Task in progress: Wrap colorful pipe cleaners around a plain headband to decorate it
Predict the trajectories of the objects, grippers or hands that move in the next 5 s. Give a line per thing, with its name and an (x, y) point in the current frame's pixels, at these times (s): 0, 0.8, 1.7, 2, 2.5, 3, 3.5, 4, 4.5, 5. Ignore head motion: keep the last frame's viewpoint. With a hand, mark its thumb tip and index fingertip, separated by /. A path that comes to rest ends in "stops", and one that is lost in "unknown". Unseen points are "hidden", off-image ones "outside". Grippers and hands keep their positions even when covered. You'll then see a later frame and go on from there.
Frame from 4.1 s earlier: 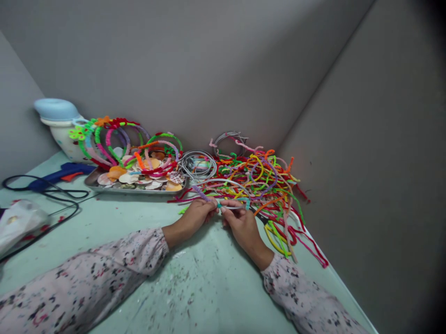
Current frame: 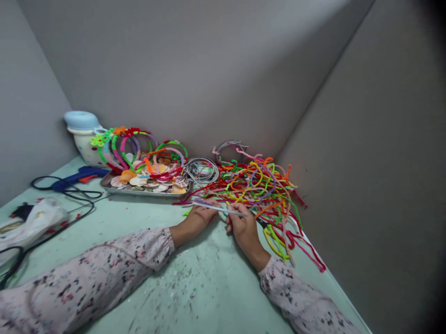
white headband partly wrapped in purple: (217, 209) (218, 206) (216, 206) (216, 205) (213, 202) (207, 200) (210, 201) (212, 204) (215, 208) (216, 208)
teal pipe cleaner: (228, 209) (227, 215) (225, 218) (226, 216) (228, 218) (232, 208) (230, 212) (232, 237) (231, 245) (234, 242)
left hand: (218, 208)/(218, 215) (221, 214)/(223, 214) (224, 213)/(222, 221) (223, 211)/(223, 220) (221, 204)/(216, 215) (215, 199)/(210, 205) (217, 201)/(212, 204) (218, 204)/(214, 210) (222, 205)/(216, 215) (220, 207)/(214, 218)
right hand: (229, 208)/(227, 211) (234, 210)/(231, 205) (230, 211)/(227, 207) (230, 209)/(228, 207) (238, 205)/(236, 203) (262, 201)/(253, 198) (241, 204)/(241, 200) (221, 217)/(220, 214) (224, 215)/(224, 209) (226, 213)/(225, 209)

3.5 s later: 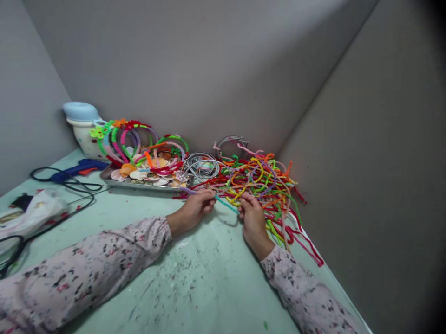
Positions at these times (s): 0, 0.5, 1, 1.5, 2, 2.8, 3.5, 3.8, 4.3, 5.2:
white headband partly wrapped in purple: (210, 195) (213, 198) (215, 202) (216, 202) (215, 202) (215, 202) (216, 201) (220, 203) (226, 215) (226, 213)
teal pipe cleaner: (230, 207) (232, 231) (231, 238) (233, 235) (232, 233) (235, 230) (245, 204) (249, 206) (249, 208) (248, 205)
left hand: (217, 195)/(212, 198) (219, 198)/(214, 204) (222, 199)/(216, 209) (220, 202)/(214, 212) (219, 201)/(213, 211) (218, 204)/(213, 212) (220, 202)/(214, 214) (221, 206)/(222, 216) stops
right hand: (242, 199)/(241, 195) (221, 211)/(220, 209) (224, 209)/(225, 204) (226, 207)/(225, 203) (225, 209)/(223, 204) (224, 208)/(222, 204) (222, 207)/(222, 209) (224, 207)/(222, 209) stops

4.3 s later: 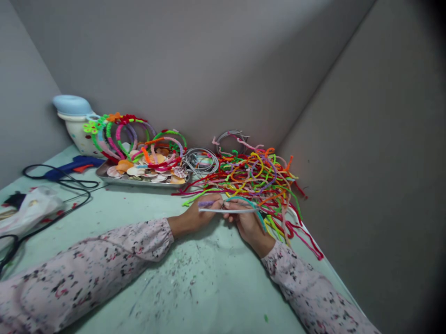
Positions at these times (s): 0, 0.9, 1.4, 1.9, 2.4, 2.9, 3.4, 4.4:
white headband partly wrapped in purple: (226, 211) (226, 209) (225, 203) (226, 206) (228, 207) (230, 212) (228, 209) (217, 193)
teal pipe cleaner: (249, 204) (248, 200) (249, 200) (248, 199) (248, 196) (249, 195) (246, 194) (230, 198)
left hand: (224, 203)/(223, 214) (223, 201)/(220, 212) (224, 201)/(222, 212) (225, 200)/(223, 213) (226, 199)/(224, 212) (226, 202)/(221, 212) (225, 200)/(222, 211) (220, 196)/(216, 206)
right hand: (224, 201)/(225, 206) (225, 202)/(225, 204) (227, 202)/(225, 206) (226, 201)/(225, 205) (227, 200)/(226, 202) (229, 202)/(229, 207) (227, 200)/(227, 203) (223, 203)/(224, 191)

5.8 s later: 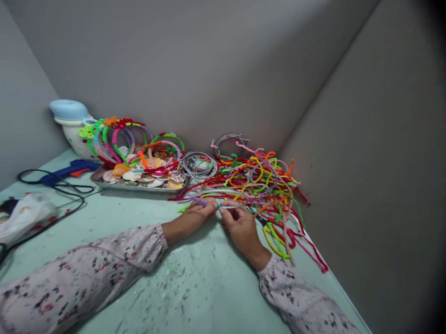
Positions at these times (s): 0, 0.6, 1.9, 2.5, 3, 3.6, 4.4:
teal pipe cleaner: (220, 207) (220, 207) (221, 210) (225, 218) (224, 219) stops
right hand: (223, 209)/(220, 206) (224, 208)/(222, 216) (226, 207)/(223, 216) (231, 206)/(229, 217) (230, 206)/(225, 209) stops

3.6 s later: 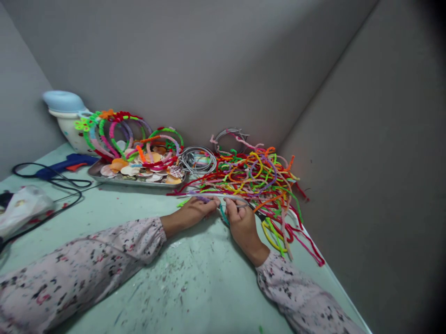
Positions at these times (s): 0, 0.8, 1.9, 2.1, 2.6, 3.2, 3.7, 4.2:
white headband partly wrapped in purple: (216, 196) (215, 193) (212, 191) (208, 192) (207, 191) (211, 198) stops
teal pipe cleaner: (223, 214) (222, 216) (220, 213) (223, 212) (232, 209) (236, 226) (240, 215) (239, 218)
left hand: (216, 202)/(210, 215) (218, 202)/(216, 211) (216, 196)/(211, 208) (212, 192)/(208, 201) (211, 191)/(208, 200) (216, 196)/(210, 210) stops
right hand: (229, 200)/(225, 204) (228, 200)/(223, 202) (228, 201)/(226, 197) (240, 196)/(236, 192) (251, 189)/(241, 193) (221, 205)/(219, 201) (221, 206)/(218, 203) (220, 207)/(218, 205)

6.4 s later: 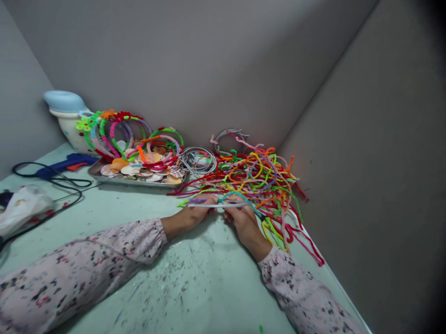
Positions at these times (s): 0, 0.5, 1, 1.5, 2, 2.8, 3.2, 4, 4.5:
white headband partly wrapped in purple: (218, 206) (221, 213) (220, 211) (220, 207) (217, 195) (216, 206) (219, 209) (219, 212) (218, 214)
teal pipe cleaner: (240, 195) (241, 194) (241, 193) (240, 192) (238, 192) (241, 197) (238, 199) (221, 199) (221, 198)
right hand: (225, 203)/(223, 205) (228, 205)/(230, 216) (226, 203)/(226, 213) (227, 204)/(227, 215) (223, 203)/(224, 199) (226, 202)/(222, 199) (225, 202)/(222, 199) (226, 202)/(222, 201) (227, 201)/(223, 204)

